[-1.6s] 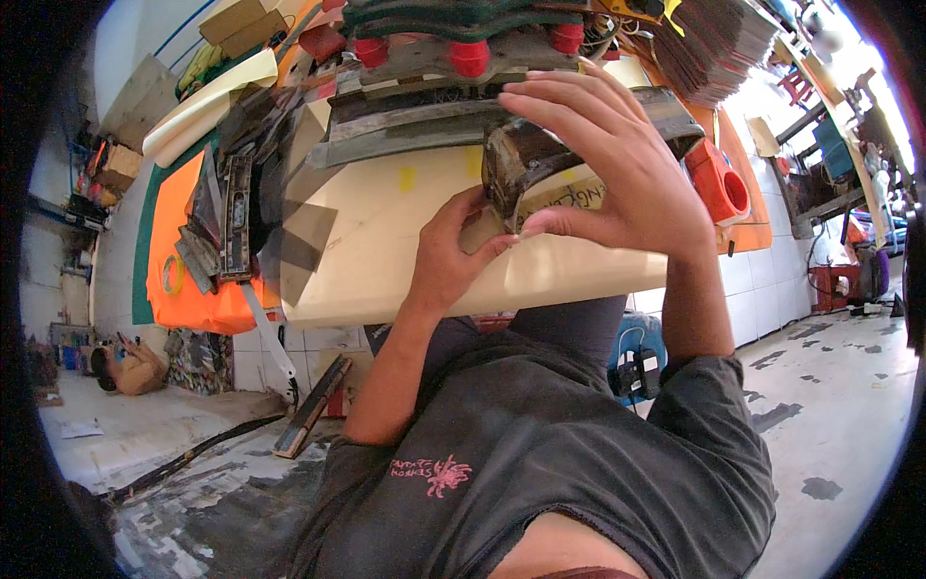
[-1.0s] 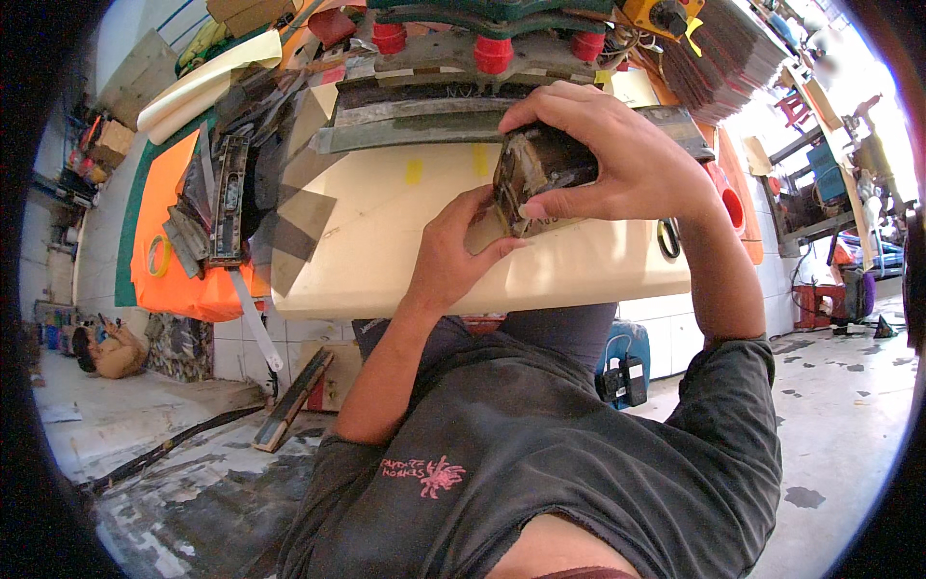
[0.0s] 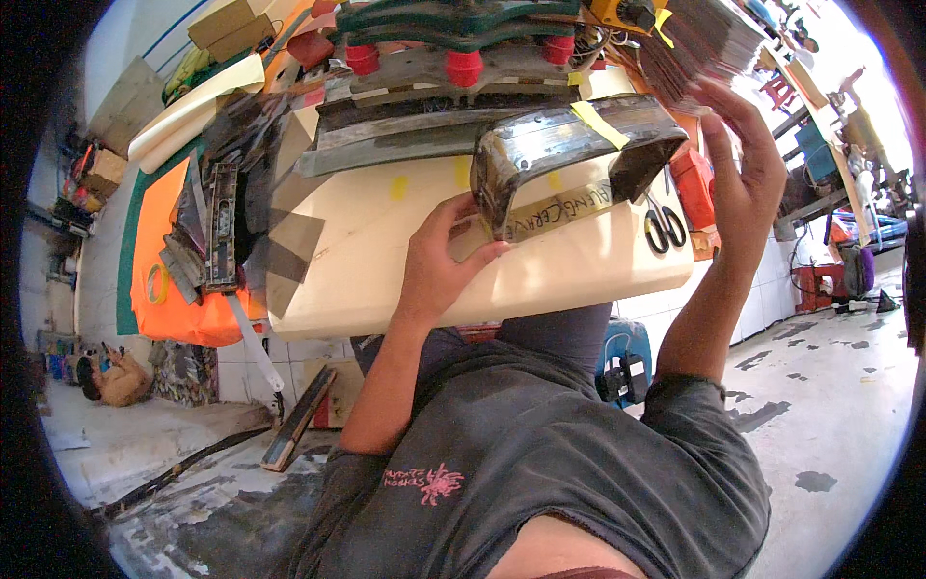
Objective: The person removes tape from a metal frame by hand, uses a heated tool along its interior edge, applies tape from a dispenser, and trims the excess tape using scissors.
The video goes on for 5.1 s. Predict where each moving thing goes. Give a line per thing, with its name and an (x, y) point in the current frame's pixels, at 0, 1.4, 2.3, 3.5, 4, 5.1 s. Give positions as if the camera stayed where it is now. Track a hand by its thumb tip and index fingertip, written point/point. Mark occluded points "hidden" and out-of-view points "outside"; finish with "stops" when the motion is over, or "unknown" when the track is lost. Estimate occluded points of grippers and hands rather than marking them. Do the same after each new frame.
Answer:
curved metal frame with yellow tape label: (572, 152) (533, 169) stops
orange tape dispenser: (694, 185) (619, 330) (603, 350) (575, 351) (704, 198) (711, 206)
piece of clear tape: hidden hidden (501, 341) (566, 347) hidden (484, 144)
left hand: (505, 245)/(474, 196) (445, 296)/(462, 301) (452, 313)/(457, 354) (547, 346)/(519, 357) (423, 248)/(414, 285) (469, 136)/(451, 164)
right hand: (706, 114)/(705, 84) (656, 348)/(641, 318) (624, 379)/(647, 339) (576, 375)/(600, 342) (700, 209)/(718, 207) (495, 142)/(519, 142)

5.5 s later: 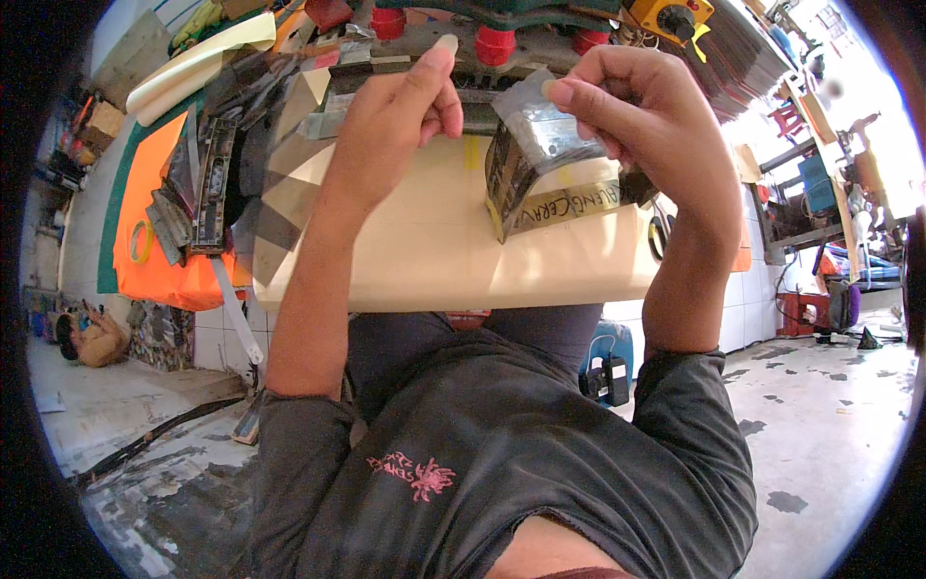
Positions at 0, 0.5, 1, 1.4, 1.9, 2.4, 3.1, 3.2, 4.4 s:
curved metal frame with yellow tape label: (564, 152) (564, 152) (564, 152) (564, 152) (564, 152) (564, 152) (564, 152) (564, 152) (589, 148)
piece of clear tape: (527, 107) (523, 124) (524, 129) (522, 131) (525, 130) (530, 137) (526, 136) (528, 136) (538, 142)
left hand: (460, 58)/(449, 138) (495, 107)/(506, 142) (500, 122)/(505, 153) (495, 118)/(504, 149) (503, 121)/(511, 145) (504, 124)/(511, 154) (500, 128)/(494, 152) (497, 130)/(491, 150) (539, 183)/(455, 64)
right hand: (552, 90)/(569, 113) (531, 99)/(553, 121) (539, 109)/(564, 122) (540, 100)/(571, 112) (542, 105)/(568, 115) (543, 108)/(569, 116) (542, 107)/(563, 114) (542, 107)/(562, 114) (566, 174)/(572, 69)

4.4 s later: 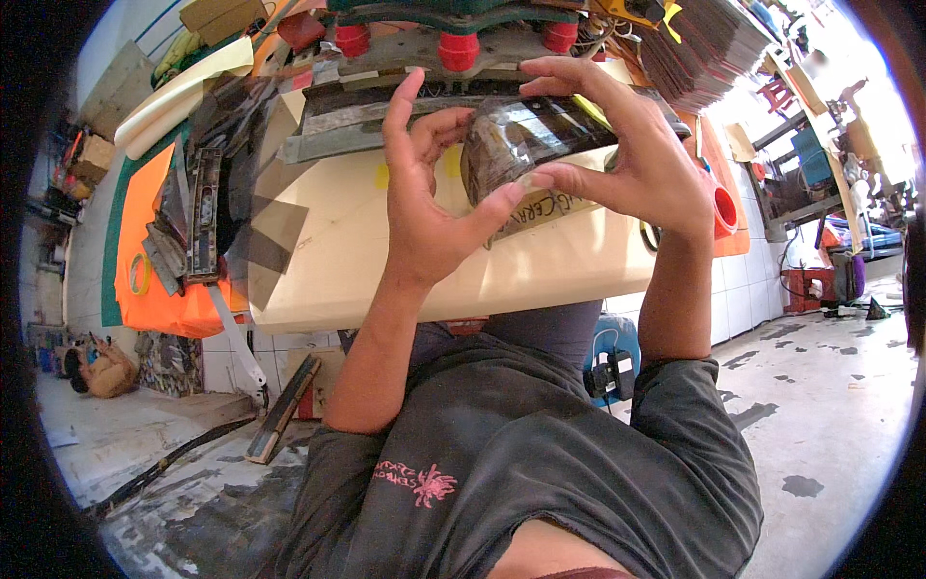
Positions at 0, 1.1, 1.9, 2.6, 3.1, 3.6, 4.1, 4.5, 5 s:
curved metal frame with yellow tape label: (564, 145) (554, 152) (541, 151) (549, 149) (580, 144) (561, 148) (533, 150) (528, 147) (535, 153)
black-handled scissors: (650, 232) (650, 232) (650, 232) (650, 232) (650, 232) (656, 214) (741, 196) (741, 180) (624, 110)
piece of clear tape: (509, 145) (492, 146) (507, 151) (508, 153) (492, 156) (458, 152) (456, 160) (451, 157) (456, 153)
left hand: (516, 186)/(419, 75) (523, 185)/(432, 100) (516, 188)/(497, 114) (515, 191)/(501, 117) (502, 187)/(492, 114) (469, 190)/(443, 110) (479, 199)/(426, 144) (471, 197)/(436, 155) (462, 185)/(455, 175)
right hand: (541, 175)/(536, 66) (511, 151)/(545, 144) (531, 140)/(556, 145) (557, 117)/(580, 131) (702, 140)/(703, 149) (663, 231)/(670, 203) (750, 225)/(745, 199) (737, 193)/(743, 125) (693, 129)/(641, 54)

